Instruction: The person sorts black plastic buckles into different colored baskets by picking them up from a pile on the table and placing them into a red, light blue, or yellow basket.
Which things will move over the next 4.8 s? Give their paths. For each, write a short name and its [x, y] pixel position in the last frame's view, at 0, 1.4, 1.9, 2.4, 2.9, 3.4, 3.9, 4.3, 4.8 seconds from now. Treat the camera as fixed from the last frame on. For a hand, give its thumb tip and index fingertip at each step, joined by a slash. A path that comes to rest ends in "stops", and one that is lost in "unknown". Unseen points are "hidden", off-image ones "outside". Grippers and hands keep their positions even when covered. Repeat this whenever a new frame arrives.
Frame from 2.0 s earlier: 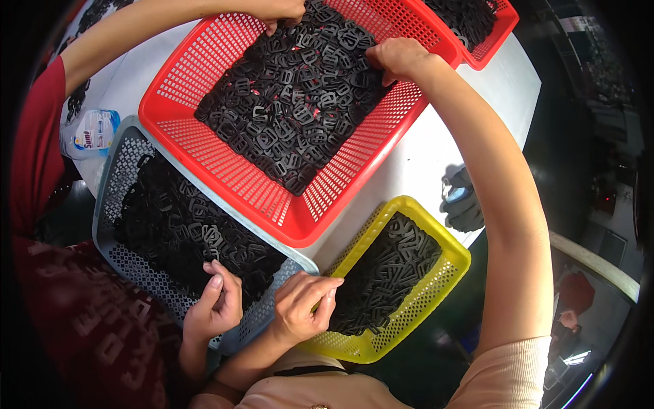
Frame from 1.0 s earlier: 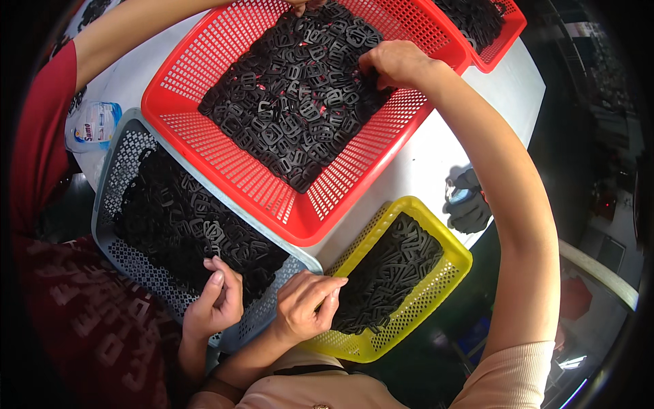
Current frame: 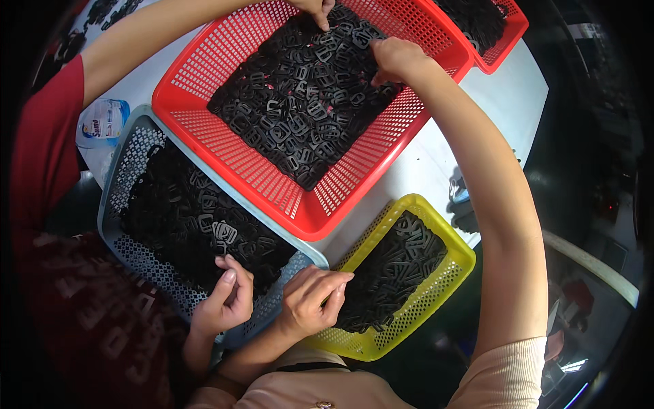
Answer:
left hand: [339, 282]/[346, 275] [333, 280]/[341, 273] [335, 283]/[342, 279] [337, 282]/[343, 277] [331, 281]/[339, 275] [351, 257]/[364, 247] [329, 7]/[327, 0] [375, 43]/[369, 35] [357, 26]/[361, 19]
right hand: [376, 81]/[379, 59] [253, 126]/[253, 106] [370, 30]/[354, 23] [373, 37]/[371, 33] [204, 173]/[200, 159] [359, 40]/[355, 32] [494, 82]/[478, 83] [465, 183]/[462, 190] [458, 197]/[455, 202]

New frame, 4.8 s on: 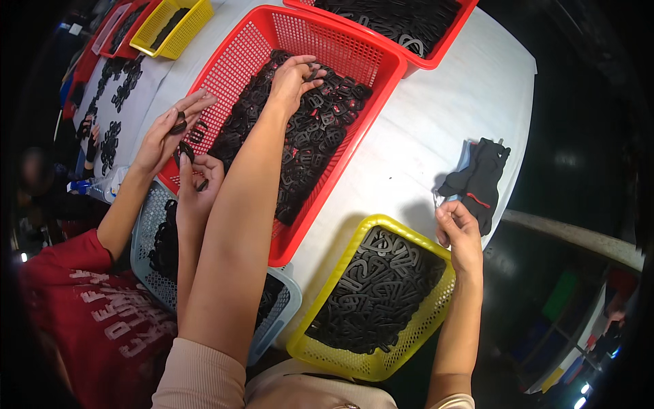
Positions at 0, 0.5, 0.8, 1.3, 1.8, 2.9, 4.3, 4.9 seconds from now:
small bunch of black plastic buckles: [312, 72] [318, 81] [323, 87] [313, 89] hidden hidden hidden hidden
left hand: [310, 66]/[315, 57] [340, 82]/[338, 76] [335, 61]/[337, 77] [331, 73]/[331, 74] [311, 78]/[303, 79] [203, 166]/[199, 155] [301, 95]/[308, 90] [275, 91]/[289, 72]
right hand: [438, 209]/[438, 214] [431, 210]/[431, 215] [427, 211]/[429, 215] [425, 213]/[427, 217] [424, 211]/[427, 216] [253, 304]/[244, 292] [271, 305]/[260, 296] [272, 306]/[258, 294]

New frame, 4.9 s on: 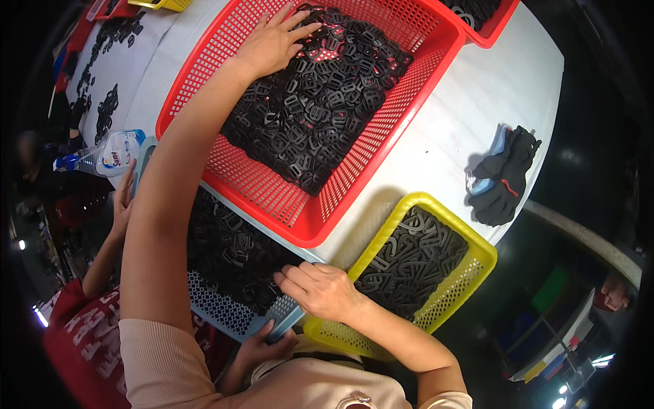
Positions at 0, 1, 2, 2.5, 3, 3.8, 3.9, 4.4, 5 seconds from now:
light blue plastic basket: [227, 248] [227, 248] [229, 232] [237, 230] [239, 230] [227, 237] stops
small bunch of black plastic buckles: hidden hidden hidden hidden hidden hidden hidden [269, 87] [175, 102]
small bunch of black plastic buckles: hidden hidden hidden hidden [274, 106] [306, 110] [321, 114] [305, 84] [292, 106]
left hand: [302, 44]/[320, 25] [283, 58]/[302, 51] [139, 201]/[133, 181] [143, 222]/[134, 203] [149, 224]/[136, 204] [269, 100]/[266, 87] [279, 105]/[278, 86] [262, 84]/[266, 81] [178, 63]/[185, 81]
right hand: [295, 288]/[281, 277] [299, 287]/[287, 279] [325, 83]/[313, 69] [296, 130]/[291, 117] [273, 123]/[281, 125] [305, 109]/[305, 107] [311, 107]/[311, 106] [304, 95]/[308, 81] [281, 127]/[287, 119]

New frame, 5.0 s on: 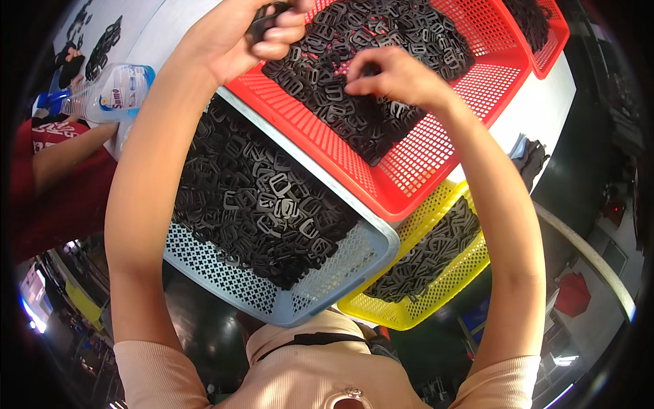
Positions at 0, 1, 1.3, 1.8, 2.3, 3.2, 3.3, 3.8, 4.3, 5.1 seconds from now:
small bunch of black plastic buckles: [266, 22] [229, 184] [246, 248] hidden hidden hidden hidden hidden hidden hidden
small bunch of black plastic buckles: [369, 72] [374, 129] [302, 267] hidden hidden hidden hidden hidden hidden hidden
left hand: outside/[297, 1] [206, 142]/[265, 139] [247, 246]/[262, 213] [225, 175]/[242, 161] [222, 78]/[243, 66] [245, 38]/[264, 28] [240, 35]/[258, 26] [233, 30]/[251, 22] [236, 31]/[255, 24] [249, 41]/[267, 29]
right hand: [353, 89]/[357, 82] [376, 103]/[362, 115] [306, 267]/[307, 259] [391, 109]/[382, 97] [381, 78]/[394, 74] [341, 67]/[321, 51] [357, 75]/[344, 58] [317, 91]/[327, 82] [325, 97]/[319, 77] [353, 77]/[356, 77]

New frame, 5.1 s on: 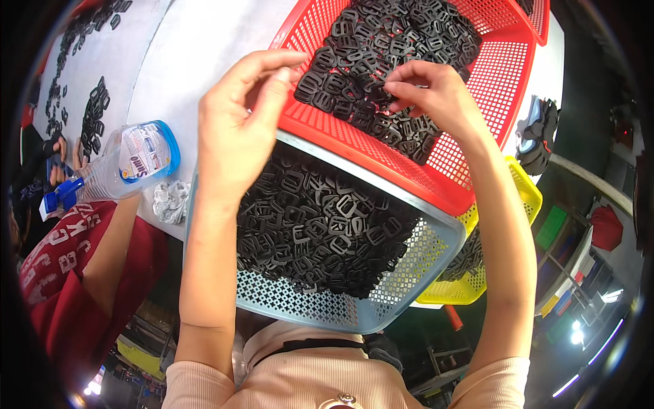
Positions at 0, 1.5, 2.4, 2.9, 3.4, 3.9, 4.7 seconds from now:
left hand: [288, 74]/[301, 56] [265, 75]/[265, 52] [267, 76]/[266, 52] [268, 74]/[267, 53] [272, 74]/[269, 51] [272, 70]/[270, 49] [266, 71]/[267, 50]
right hand: [390, 85]/[391, 84] [393, 10]/outside [356, 89]/[325, 71] [380, 57]/[372, 44] [397, 52]/[394, 44] [357, 94]/[326, 84] [391, 89]/[364, 79]

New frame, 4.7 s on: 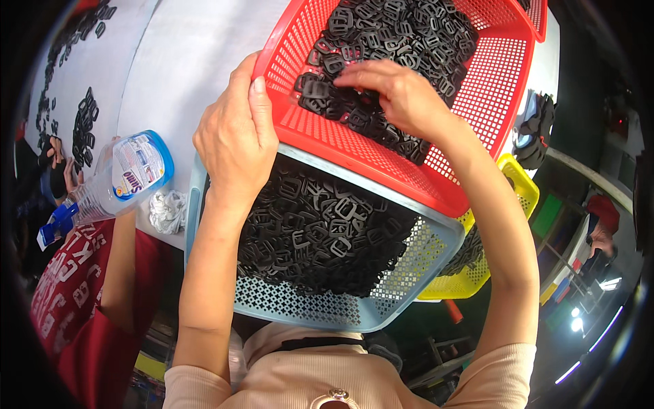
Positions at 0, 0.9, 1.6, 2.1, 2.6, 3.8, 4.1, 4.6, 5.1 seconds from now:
left hand: [256, 81]/[256, 58] [247, 80]/[249, 57] [243, 77]/[244, 55] [269, 52]/[275, 16] [388, 119]/[405, 127] [394, 83]/[415, 61] outside [435, 42]/[433, 6] [444, 56]/[444, 25]
right hand: [384, 89]/[356, 80] [422, 105]/[409, 112] [409, 107]/[384, 105] [449, 115]/[430, 105] [482, 133]/[476, 123] [480, 146]/[475, 135] stops

